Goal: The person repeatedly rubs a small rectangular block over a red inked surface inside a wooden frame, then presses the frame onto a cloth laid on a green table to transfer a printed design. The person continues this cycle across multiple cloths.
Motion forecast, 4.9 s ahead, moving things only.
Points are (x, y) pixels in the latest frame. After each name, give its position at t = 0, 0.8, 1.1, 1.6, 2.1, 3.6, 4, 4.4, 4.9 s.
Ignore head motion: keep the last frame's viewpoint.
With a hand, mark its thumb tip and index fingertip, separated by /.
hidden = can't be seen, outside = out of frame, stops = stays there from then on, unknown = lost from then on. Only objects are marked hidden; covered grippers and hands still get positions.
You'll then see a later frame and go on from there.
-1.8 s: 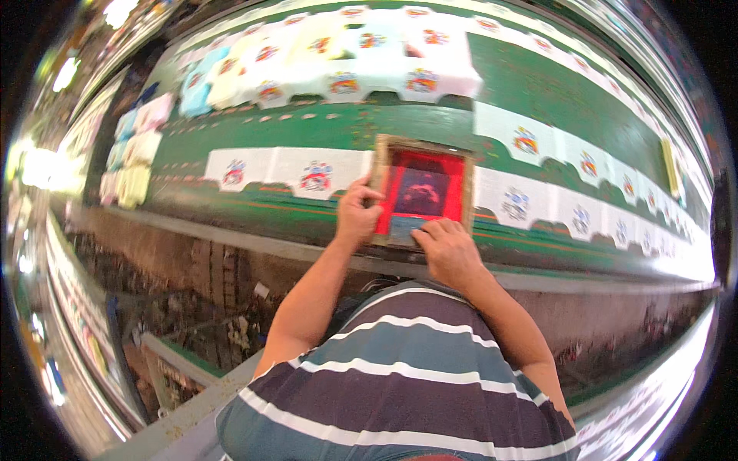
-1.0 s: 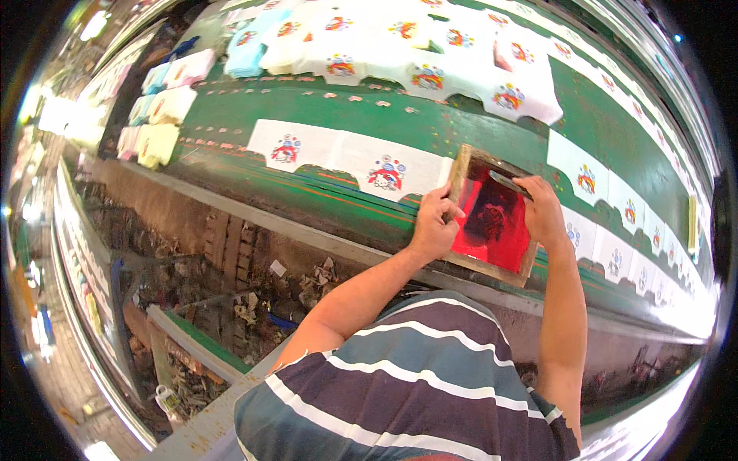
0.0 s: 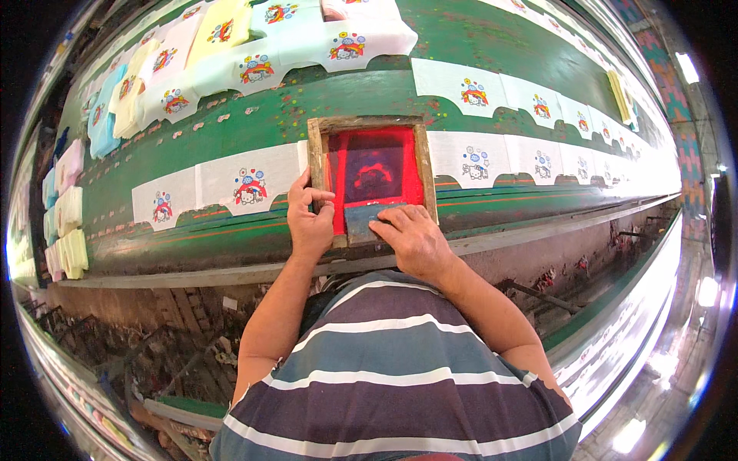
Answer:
wooden screen printing frame with red mesh: (371, 181) (435, 171) (467, 174) (471, 175) (472, 175) (448, 162) (455, 164) (461, 163) (467, 165)
small grey-blue rectangular squeegee: (368, 222) (455, 219) (490, 214) (490, 214) (490, 214) (466, 195) (457, 126) (462, 190) (469, 208)
left hand: (326, 204)/(330, 197) (389, 192)/(395, 185) (425, 187)/(431, 181) (430, 187)/(435, 182) (429, 188)/(433, 184) (411, 172)/(407, 159) (417, 170)/(418, 166) (425, 172)/(427, 168) (430, 173)/(431, 167)
right hand: (388, 239)/(375, 223) (477, 228)/(483, 209) (503, 224)/(510, 207) (506, 225)/(513, 208) (518, 223)/(524, 208) (479, 192)/(464, 183) (472, 142)/(459, 131) (479, 199)/(465, 188) (481, 226)/(471, 207)

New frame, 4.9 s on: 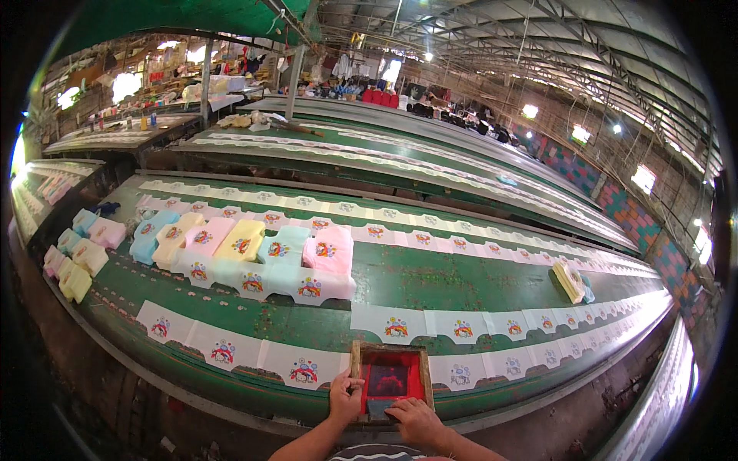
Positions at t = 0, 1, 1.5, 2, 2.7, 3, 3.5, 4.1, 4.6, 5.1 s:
wooden screen printing frame with red mesh: (391, 381) (404, 379) (453, 381) (455, 380) (453, 379) (444, 379) (450, 381) (453, 383) (453, 382) (483, 373)
small grey-blue rectangular squeegee: (384, 410) (406, 411) (455, 405) (455, 405) (454, 403) (451, 401) (454, 395) (454, 379) (458, 407) (490, 400)
left hand: (359, 387)/(360, 383) (369, 395)/(373, 387) (421, 394)/(424, 387) (418, 394)/(421, 388) (411, 392)/(414, 387) (414, 392)/(416, 389) (420, 390)/(421, 386) (420, 392)/(421, 384) (424, 396)/(426, 385) (454, 391)/(459, 381)
right hand: (398, 426)/(386, 410) (439, 420)/(442, 407) (486, 415)/(487, 401) (492, 411)/(493, 399) (472, 419)/(473, 408) (468, 409)/(462, 399) (474, 392)/(465, 389) (469, 383)/(460, 376) (470, 420)/(465, 408) (510, 402)/(513, 391)

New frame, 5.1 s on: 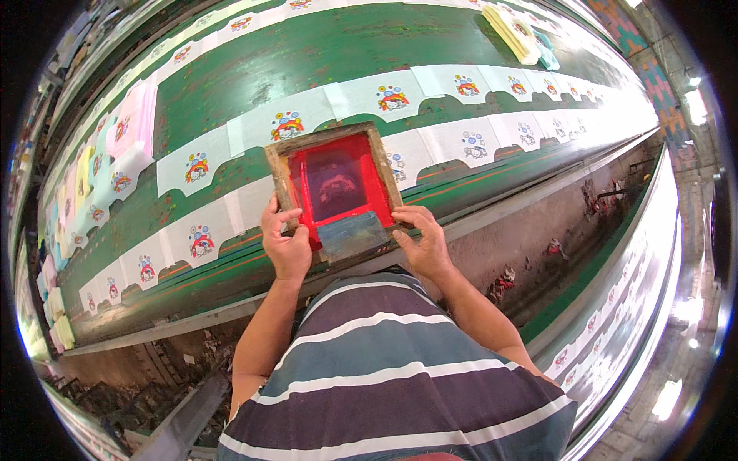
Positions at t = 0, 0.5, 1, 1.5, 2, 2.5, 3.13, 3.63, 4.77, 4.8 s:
wooden screen printing frame with red mesh: (336, 189) (387, 178) (388, 179) (386, 177) (391, 177) (390, 181) (420, 162) (470, 152) (454, 160) (455, 159)
small grey-blue rectangular squeegee: (352, 236) (402, 217) (402, 217) (401, 216) (379, 148) (395, 219) (434, 207) (481, 188) stops
left hand: (299, 225)/(298, 212) (345, 209)/(346, 199) (346, 208)/(347, 199) (349, 202)/(349, 196) (350, 205)/(354, 193) (352, 204)/(353, 193) (381, 194)/(385, 181) (432, 177)/(435, 166) (424, 183)/(424, 175) (425, 183)/(425, 175)
right hand: (395, 235)/(395, 216) (448, 223)/(446, 204) (442, 227)/(438, 212) (426, 215)/(411, 207) (406, 151)/(385, 143) (413, 236)/(401, 214) (469, 205)/(471, 187) (511, 196)/(511, 178) (506, 207)/(506, 191) (504, 207)/(502, 191)

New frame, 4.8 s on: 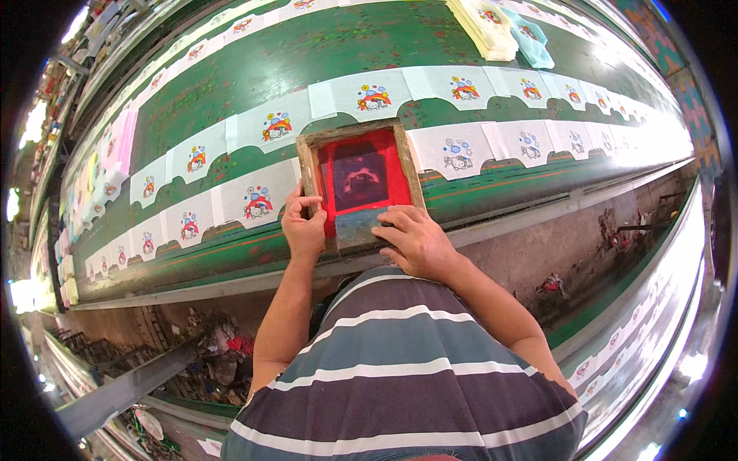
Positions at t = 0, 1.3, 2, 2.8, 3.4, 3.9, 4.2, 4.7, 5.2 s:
wooden screen printing frame with red mesh: (361, 182) (359, 179) (410, 162) (470, 158) (458, 160) stops
small grey-blue rectangular squeegee: (361, 227) (361, 219) (416, 213) (467, 200) (460, 199) (449, 127) (461, 179) (467, 196) (477, 199)
left hand: (319, 209)/(317, 200) (325, 199)/(324, 189) (361, 196)/(363, 183) (407, 186)/(408, 176) (404, 187)/(404, 178) (411, 187)/(414, 178) (417, 184)/(417, 172) (334, 214)/(344, 206) (245, 294)/(246, 279)
right hand: (389, 248)/(381, 230) (385, 231)/(369, 214) (461, 217)/(463, 198) (512, 208)/(512, 192) (477, 213)/(467, 200) (467, 133)/(451, 126) (481, 186)/(464, 176) (465, 206)/(461, 187) (338, 241)/(330, 236)

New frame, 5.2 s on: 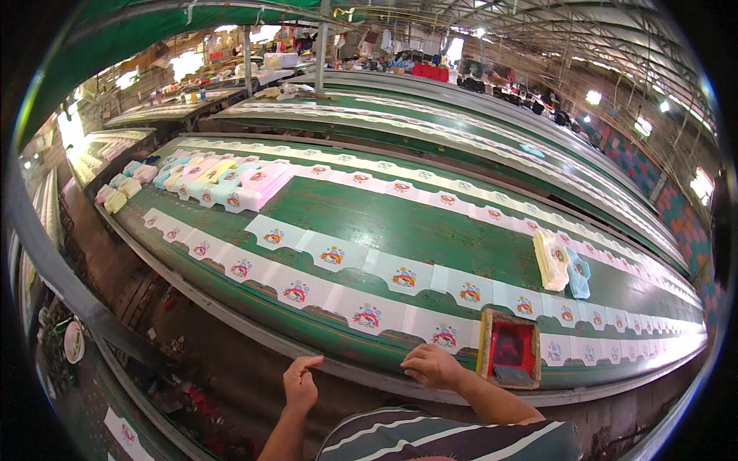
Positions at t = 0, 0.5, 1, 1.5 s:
left hand: (306, 368)/(319, 359) (260, 369)/(268, 362) (224, 393)/(225, 394) (194, 344)/(198, 345)
right hand: (409, 373)/(407, 366) (382, 312)/(379, 306) (308, 267)/(302, 260) (144, 144)/(107, 107)

